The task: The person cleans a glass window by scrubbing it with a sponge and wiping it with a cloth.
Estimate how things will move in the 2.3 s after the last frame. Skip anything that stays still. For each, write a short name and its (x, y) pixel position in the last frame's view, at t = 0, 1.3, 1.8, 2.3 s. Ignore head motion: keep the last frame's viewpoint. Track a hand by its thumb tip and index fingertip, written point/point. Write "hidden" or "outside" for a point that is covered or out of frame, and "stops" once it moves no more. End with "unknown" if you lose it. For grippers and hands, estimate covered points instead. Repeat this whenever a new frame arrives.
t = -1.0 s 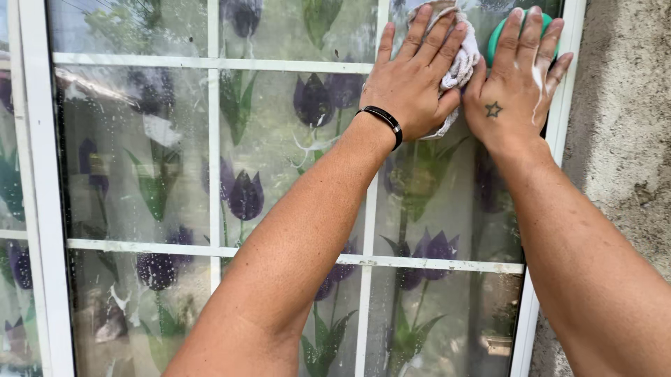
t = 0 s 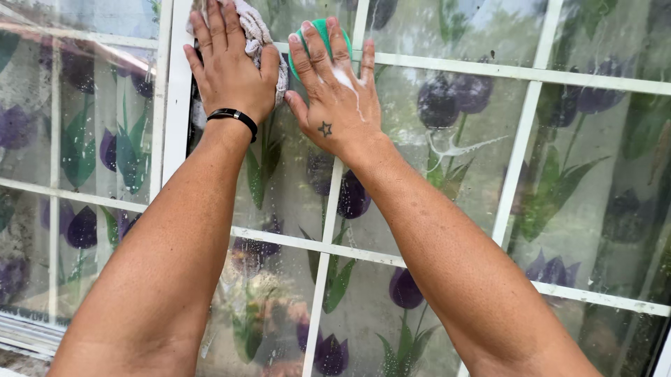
white cloth: (247, 44) (370, 85) (341, 79) (337, 66)
green sponge: (320, 49) (432, 90) (432, 70) (385, 56)
left hand: (270, 51)/(224, 1) (371, 84)/(366, 74) (345, 67)/(335, 71) (342, 57)/(329, 51)
right hand: (293, 94)/(294, 36) (382, 113)/(428, 65) (404, 76)/(439, 37) (366, 76)/(383, 36)

